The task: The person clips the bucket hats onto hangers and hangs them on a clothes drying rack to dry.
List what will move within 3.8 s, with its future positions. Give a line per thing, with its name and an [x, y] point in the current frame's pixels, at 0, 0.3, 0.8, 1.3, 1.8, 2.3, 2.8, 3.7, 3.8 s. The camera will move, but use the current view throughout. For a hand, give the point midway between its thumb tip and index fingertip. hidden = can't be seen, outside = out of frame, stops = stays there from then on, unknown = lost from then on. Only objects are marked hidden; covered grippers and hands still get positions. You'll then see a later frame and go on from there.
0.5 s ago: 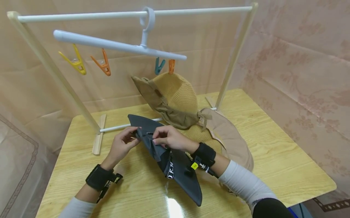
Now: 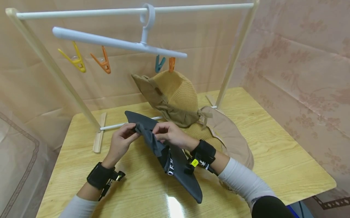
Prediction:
dark gray bucket hat with lettered band: [162, 153] [161, 152] [159, 150] [157, 148] [156, 144] [151, 140] [147, 134] [146, 129] [146, 129]
left hand: [141, 130] [140, 129] [136, 127] [134, 122] [135, 117] [130, 112] [125, 105] [127, 98] [127, 97]
right hand: [154, 137] [153, 136] [151, 135] [152, 132] [153, 128] [153, 126] [153, 122] [152, 111] [152, 110]

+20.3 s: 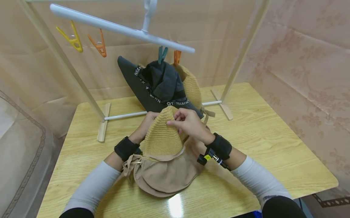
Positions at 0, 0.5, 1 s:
right hand: [171, 122] [174, 120] [183, 110]

